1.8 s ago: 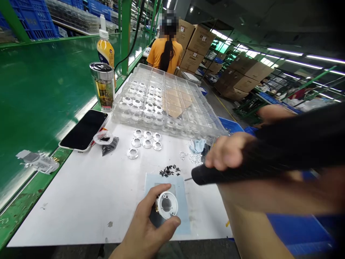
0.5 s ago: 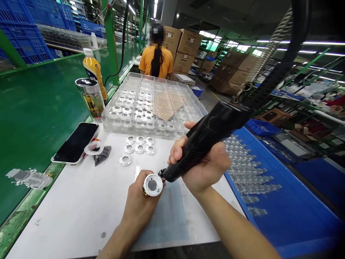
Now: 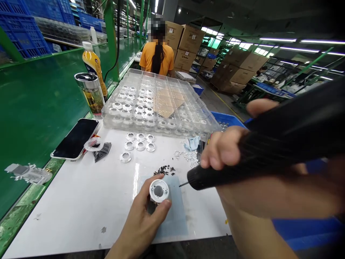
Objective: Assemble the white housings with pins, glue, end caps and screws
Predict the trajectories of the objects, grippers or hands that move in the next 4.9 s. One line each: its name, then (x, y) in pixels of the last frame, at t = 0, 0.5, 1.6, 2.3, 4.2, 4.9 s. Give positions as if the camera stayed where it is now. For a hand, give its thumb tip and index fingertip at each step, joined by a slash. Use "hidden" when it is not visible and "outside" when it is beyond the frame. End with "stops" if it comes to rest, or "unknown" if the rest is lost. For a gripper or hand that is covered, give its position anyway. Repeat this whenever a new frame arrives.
black electric screwdriver: (223, 144) (255, 163) (238, 167) (226, 125) (255, 159) (247, 159)
white cylindrical housing: (158, 192) (166, 202) (167, 201) (161, 193) (165, 202) (165, 203)
left hand: (167, 198)/(161, 178) (178, 204)/(172, 187) (176, 203)/(173, 192) (165, 201)/(160, 174) (173, 208)/(162, 191) (174, 209)/(164, 187)

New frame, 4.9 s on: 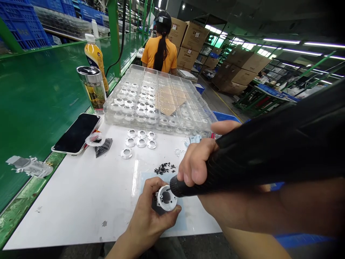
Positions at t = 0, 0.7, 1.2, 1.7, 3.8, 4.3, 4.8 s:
black electric screwdriver: (261, 153) (258, 156) (259, 156) (193, 132) (193, 146) (186, 145) (202, 76)
white cylindrical housing: (167, 199) (166, 199) (165, 200) (143, 178) hidden hidden (152, 176)
left hand: (175, 205)/(166, 183) (178, 204)/(173, 186) (177, 204)/(173, 186) (160, 178)/(149, 171) unknown

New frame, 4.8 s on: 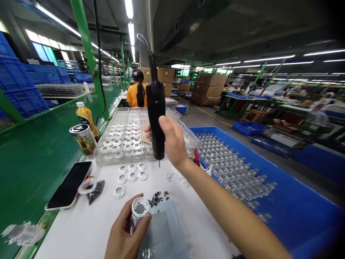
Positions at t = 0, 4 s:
black electric screwdriver: (157, 119) (128, 109)
small translucent glue bottle: (208, 171) (217, 200)
right hand: (162, 117)/(154, 120) (217, 202)/(210, 205)

